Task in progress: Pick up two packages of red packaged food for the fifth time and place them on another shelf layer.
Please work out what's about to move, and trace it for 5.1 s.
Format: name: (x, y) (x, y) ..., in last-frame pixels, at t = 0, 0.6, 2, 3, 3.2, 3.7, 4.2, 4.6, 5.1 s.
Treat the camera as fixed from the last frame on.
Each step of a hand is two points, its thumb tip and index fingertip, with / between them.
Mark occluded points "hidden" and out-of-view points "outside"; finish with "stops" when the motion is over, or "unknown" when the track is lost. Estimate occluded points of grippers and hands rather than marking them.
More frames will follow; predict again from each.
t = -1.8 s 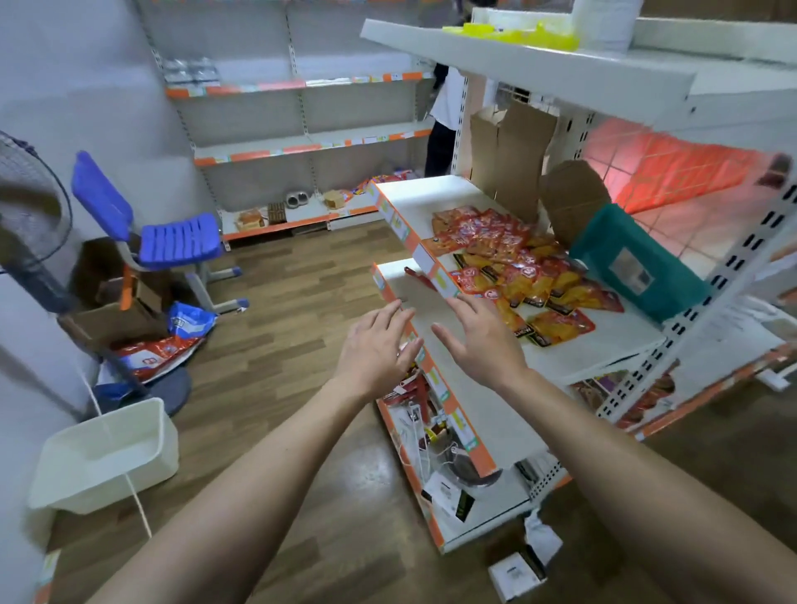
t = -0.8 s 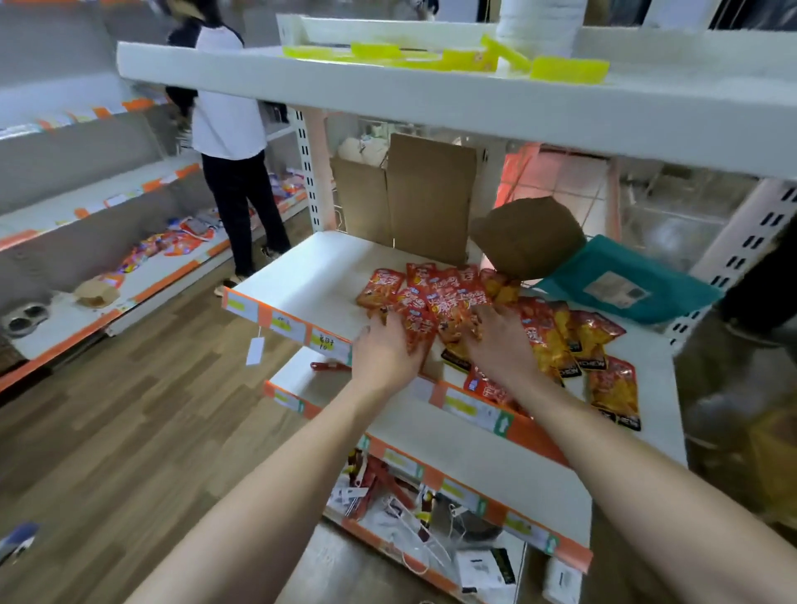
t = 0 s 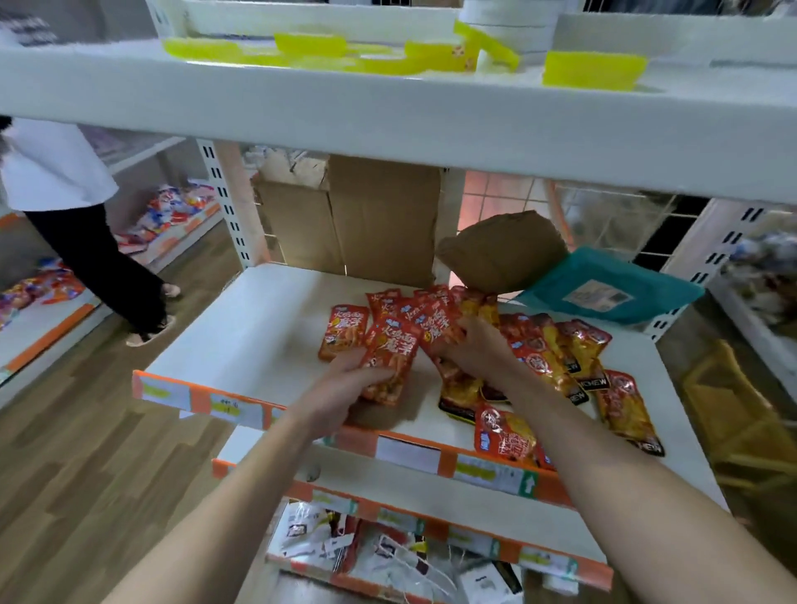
red snack packet: (390, 359) (398, 362) outside hidden hidden hidden hidden hidden hidden
red snack packet: (436, 326) (448, 336) outside hidden hidden hidden hidden hidden hidden
left hand: (399, 372)/(393, 358) (399, 384)/(400, 360) outside unknown
right hand: (436, 340)/(449, 338) (442, 346)/(450, 346) outside unknown

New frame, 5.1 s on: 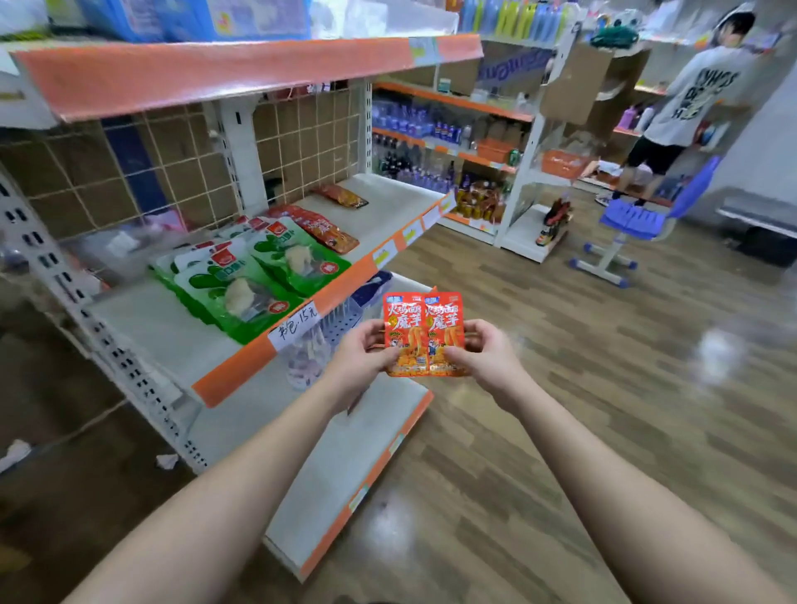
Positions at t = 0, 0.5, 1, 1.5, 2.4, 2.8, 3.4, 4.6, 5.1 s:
red snack packet: (405, 334) (365, 244) (336, 221) (339, 228) (339, 239) (341, 236) (338, 241) hidden hidden
red snack packet: (445, 334) (396, 246) (361, 206) (363, 200) (364, 197) (365, 197) (358, 226) (351, 228) (359, 228)
left hand: (398, 352)/(396, 331) (366, 258)/(358, 238) (346, 230)/(305, 196) (352, 235)/(318, 207) (352, 233)/(328, 217) (349, 227)/(326, 212) (330, 245)/(319, 248) stops
right hand: (446, 352)/(451, 332) (400, 262)/(401, 247) (366, 221)/(363, 208) (361, 215)/(355, 200) (359, 214)/(357, 202) (359, 212)/(357, 202) (347, 232)/(349, 226) (348, 239)/(339, 225) (349, 238)/(337, 223)

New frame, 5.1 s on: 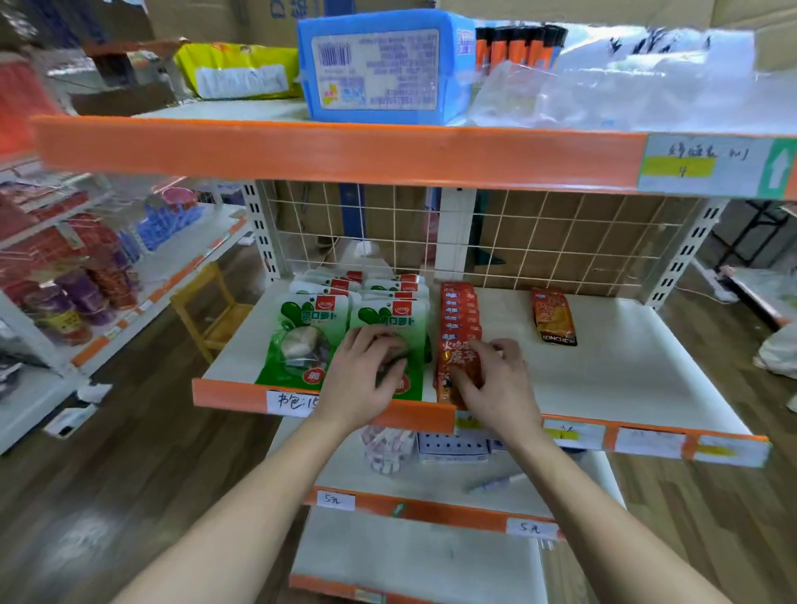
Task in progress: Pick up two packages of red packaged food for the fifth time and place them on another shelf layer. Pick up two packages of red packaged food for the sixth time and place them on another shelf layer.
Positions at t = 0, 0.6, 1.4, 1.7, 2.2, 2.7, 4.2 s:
red snack packet: (457, 367) (433, 376) hidden hidden hidden hidden hidden
left hand: (401, 362)/(398, 353) (152, 377)/(148, 351) outside outside outside outside outside
right hand: (455, 368)/(469, 342) (195, 362)/(208, 324) outside outside outside outside outside

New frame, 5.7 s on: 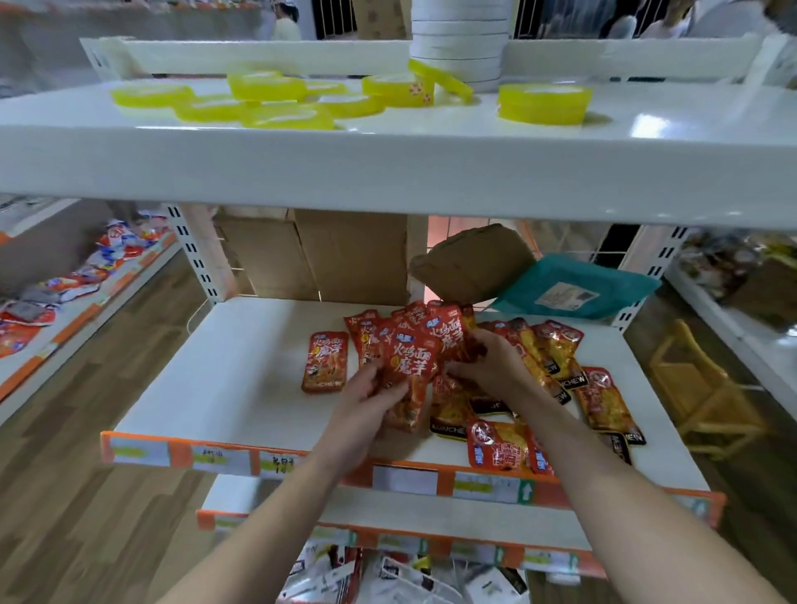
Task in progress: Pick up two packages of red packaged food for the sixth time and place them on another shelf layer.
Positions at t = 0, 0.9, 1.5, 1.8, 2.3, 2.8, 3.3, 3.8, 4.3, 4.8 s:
red snack packet: (408, 374) (439, 395) (699, 472) outside outside outside outside hidden hidden outside
red snack packet: (446, 336) (492, 413) (790, 544) outside outside outside hidden hidden hidden hidden
left hand: (411, 383)/(401, 361) (433, 413)/(429, 378) (677, 489)/(680, 435) outside outside outside outside unknown
right hand: (444, 367)/(457, 341) (480, 425)/(501, 405) (776, 565)/outside outside outside unknown

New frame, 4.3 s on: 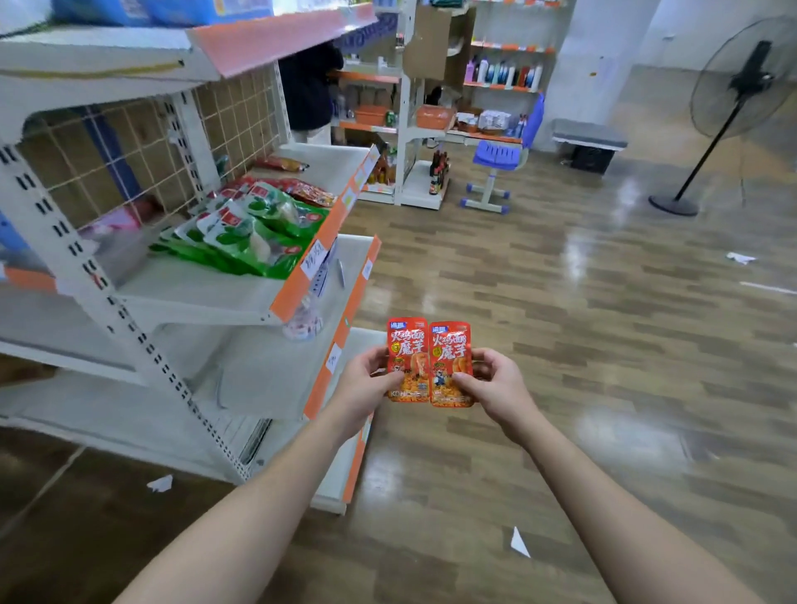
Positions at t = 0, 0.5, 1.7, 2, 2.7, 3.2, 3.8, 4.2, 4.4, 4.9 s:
red snack packet: (408, 360) (416, 255) (320, 131) (306, 133) (282, 158) (277, 160) (280, 155) (298, 127) stops
red snack packet: (451, 364) (442, 257) (312, 152) (299, 150) (298, 156) (298, 156) (295, 161) (290, 159) (276, 161) (274, 172)
left hand: (401, 378)/(403, 355) (409, 277)/(404, 261) (317, 150)/(293, 125) (302, 153)/(276, 136) (279, 174)/(250, 160) (275, 171)/(249, 166) (273, 163)/(249, 160) (301, 160)/(292, 154) (307, 165)/(299, 162) (312, 165)/(301, 163)
right hand: (453, 378)/(458, 360) (447, 266)/(449, 252) (320, 160)/(315, 151) (306, 159)/(300, 147) (304, 159)/(297, 150) (303, 159)/(297, 151) (302, 162)/(293, 156) (297, 161)/(290, 156) (281, 162)/(275, 159) (280, 175)/(274, 172)

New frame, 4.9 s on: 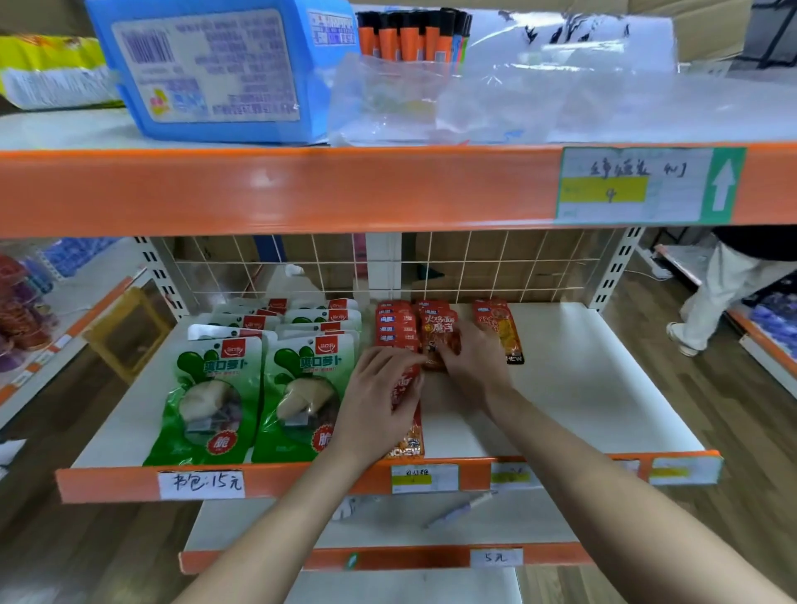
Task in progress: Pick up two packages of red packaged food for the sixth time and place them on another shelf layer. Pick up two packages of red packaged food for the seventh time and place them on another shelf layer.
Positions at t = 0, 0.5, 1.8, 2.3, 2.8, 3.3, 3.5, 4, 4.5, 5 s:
left hand: (421, 377)/(423, 359) (422, 377)/(421, 360) (324, 414)/(303, 378) outside outside outside outside outside outside outside
right hand: (433, 342)/(449, 331) (428, 342)/(440, 329) (351, 398)/(355, 353) outside/(18, 453) outside outside outside outside outside outside

